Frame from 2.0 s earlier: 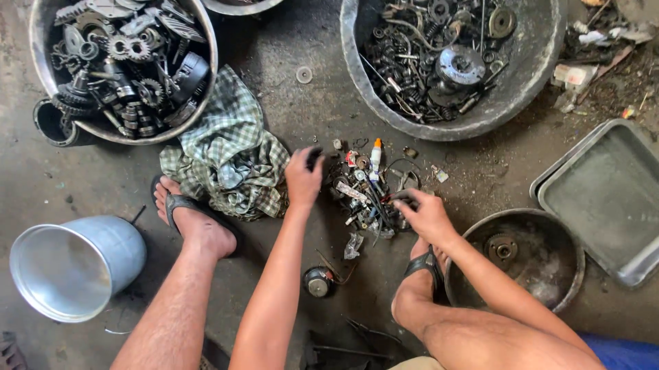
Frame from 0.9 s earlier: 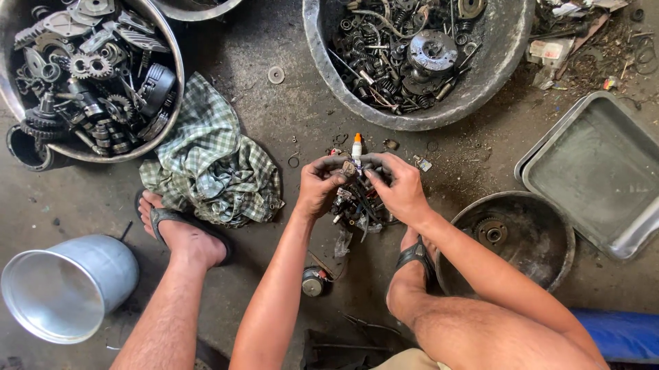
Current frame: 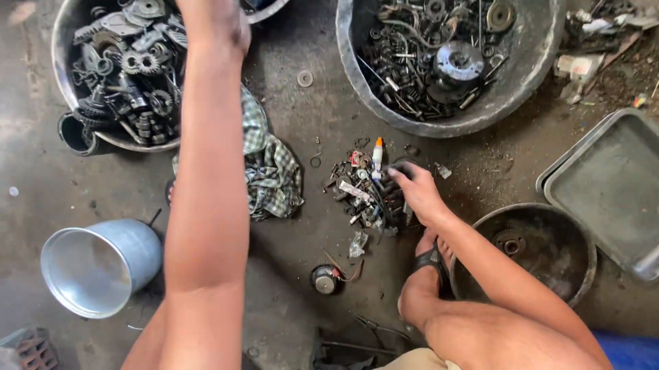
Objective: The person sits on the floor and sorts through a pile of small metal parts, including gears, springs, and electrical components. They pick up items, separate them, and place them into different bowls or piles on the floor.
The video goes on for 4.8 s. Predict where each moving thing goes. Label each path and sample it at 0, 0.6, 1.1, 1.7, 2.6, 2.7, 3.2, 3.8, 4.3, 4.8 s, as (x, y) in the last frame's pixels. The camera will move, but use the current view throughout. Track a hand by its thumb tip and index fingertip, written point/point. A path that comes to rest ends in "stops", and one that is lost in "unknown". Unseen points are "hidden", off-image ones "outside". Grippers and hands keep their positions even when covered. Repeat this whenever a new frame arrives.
bunch of small grey metal pins: hidden hidden (331, 184) (320, 174) (320, 175) (322, 171) (209, 129) hidden hidden hidden
round steel ball bearing: hidden hidden hidden (390, 191) (362, 205) (363, 207) (370, 211) (394, 180) (386, 187) (370, 179)
right hand: (389, 172)/(386, 170) (377, 172)/(382, 157) (376, 168)/(374, 161) (382, 194)/(383, 184) (356, 214)/(357, 202) (357, 214)/(357, 205) (365, 214)/(365, 207) (389, 183)/(389, 175) (380, 190)/(381, 180) (376, 183)/(375, 176)

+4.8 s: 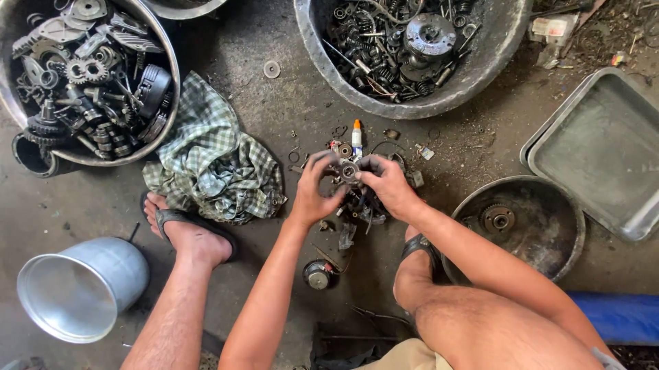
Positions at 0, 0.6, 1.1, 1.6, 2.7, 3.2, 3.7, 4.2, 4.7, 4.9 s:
round steel ball bearing: (349, 172) (349, 181) (352, 180) (351, 184) (353, 179) (354, 181) (399, 159) (484, 220) (499, 209) (444, 203)
left hand: (346, 184)/(341, 166) (354, 189)/(348, 171) (355, 186)/(349, 170) (355, 194)/(353, 172) (363, 191)/(354, 167) (364, 191)/(354, 168) (349, 174)/(346, 160) (354, 193)/(351, 179) (349, 197)/(335, 171) (361, 195)/(353, 169)
right hand: (356, 175)/(354, 169) (350, 182)/(352, 179) (347, 182)/(348, 178) (349, 184)/(348, 179) (348, 179)/(352, 176) (349, 180)/(352, 179) (395, 169)/(402, 156) (487, 223)/(495, 210) (506, 197)/(492, 198) (448, 196)/(447, 196)

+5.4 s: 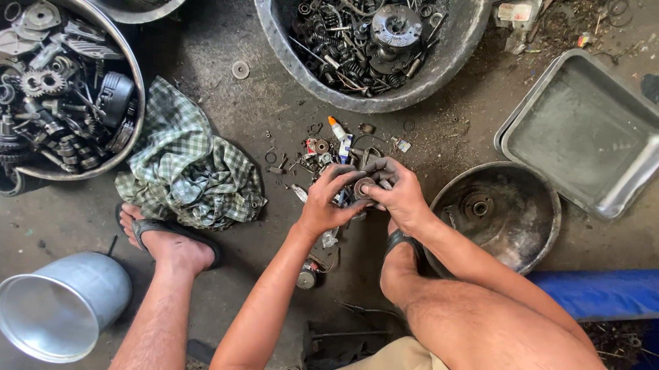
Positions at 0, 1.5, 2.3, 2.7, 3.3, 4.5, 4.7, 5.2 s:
round steel ball bearing: (364, 188) (364, 188) (351, 180) (348, 175) hidden hidden hidden hidden
small dark metal gear: (384, 185) (385, 183) (379, 193) (382, 188) (373, 192) (354, 230) (347, 233) (347, 233)
brownish ring bearing: (321, 146) (321, 146) (321, 146) (321, 146) hidden hidden (317, 145) (342, 157)
left hand: (366, 199)/(362, 176) (366, 200)/(361, 174) (367, 188)/(353, 163) (365, 189)/(351, 160) outside (319, 151)/(310, 138) (316, 147)/(313, 141) (348, 177)/(340, 147)
right hand: (361, 191)/(366, 170) (360, 189)/(371, 176) (372, 171)/(367, 174) (383, 157)/(365, 170) (375, 169)/(370, 170) (359, 237)/(354, 223) (346, 197)/(345, 182) (346, 156)/(345, 155)

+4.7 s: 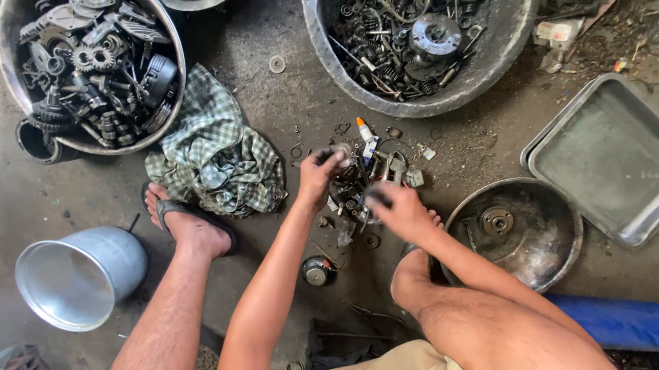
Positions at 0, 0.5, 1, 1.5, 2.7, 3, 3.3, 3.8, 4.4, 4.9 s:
small dark metal gear: (372, 242) (372, 242) (372, 242) (372, 242) (372, 242) (370, 250) (369, 255) hidden hidden (497, 241)
brownish ring bearing: (343, 153) (370, 168) (376, 179) (378, 180) (374, 176) (376, 183) (291, 156) hidden hidden hidden
left hand: (343, 155)/(340, 149) (374, 187)/(369, 157) (380, 191)/(376, 166) (380, 191)/(377, 169) (385, 187)/(373, 165) (380, 197)/(376, 167) (300, 146)/(305, 141) (287, 155)/(283, 152) (289, 182)/(282, 178) (350, 185)/(347, 171)
right hand: (368, 207)/(368, 192) (373, 167)/(371, 166) (373, 178)/(369, 177) (375, 179)/(369, 175) (387, 174)/(384, 172) (383, 194)/(386, 184) (381, 268)/(366, 255) (372, 272)/(364, 257) (462, 242)/(486, 234) (427, 202)/(433, 189)

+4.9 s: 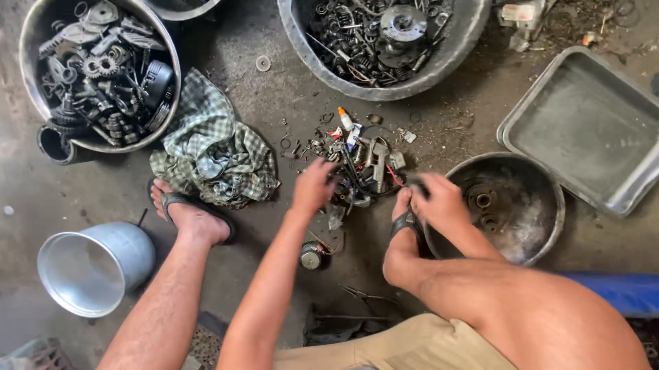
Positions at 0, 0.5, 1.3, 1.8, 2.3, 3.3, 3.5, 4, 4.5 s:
red wire with blue connectors: (394, 176) (340, 169) (336, 163) (328, 159) (330, 161) (281, 148) stops
grey metal bracket: (377, 161) (364, 174) (368, 163) (353, 165) stops
curved black cable: hidden hidden hidden (323, 188) (323, 188) hidden hidden (342, 183) (343, 193)
small dark cylindrical part: hidden hidden hidden hidden hidden hidden hidden (328, 177) (294, 151)
thin dark metal rod: hidden hidden hidden (376, 166) (458, 188) hidden hidden hidden hidden
left hand: (340, 178)/(337, 166) (332, 191)/(329, 171) (316, 169)/(308, 165) (302, 146)/(298, 136) (318, 176)/(318, 166) (341, 192)/(335, 171) (344, 196)/(340, 177) (337, 187)/(330, 166) (299, 155)/(294, 141)
right hand: (412, 190)/(417, 177) (357, 189)/(366, 167) (364, 190)/(367, 177) (371, 173)/(367, 164) (449, 194)/(456, 189) (406, 191)/(410, 182) (376, 196)/(375, 187) (347, 193)/(345, 172) (374, 169)/(370, 167)

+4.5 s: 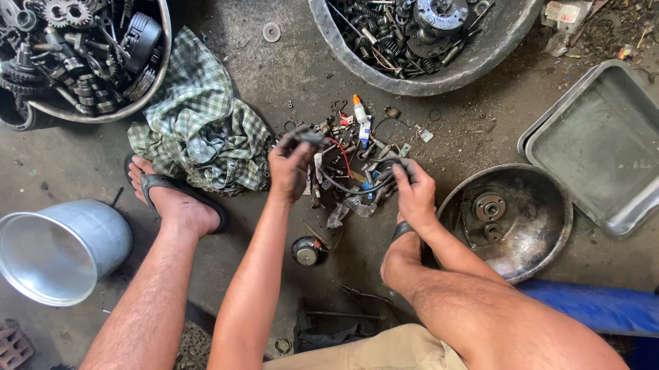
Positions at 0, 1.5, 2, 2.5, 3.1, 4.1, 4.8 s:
curved black cable: (360, 189) (405, 170) (390, 170) (394, 168) (385, 178) (333, 252) (333, 252)
small dark cylindrical part: (308, 138) (306, 149) (303, 134) (311, 142) outside hidden hidden
left hand: (314, 143)/(307, 126) (303, 133)/(328, 136) (311, 134)/(313, 125) (313, 127)/(316, 131) outside (334, 150)/(331, 138) (310, 206)/(322, 186)
right hand: (394, 165)/(389, 162) (415, 160)/(413, 156) (426, 161)/(421, 160) (428, 155)/(421, 153) (410, 161)/(407, 156) (359, 191)/(363, 166) (446, 202)/(462, 197)

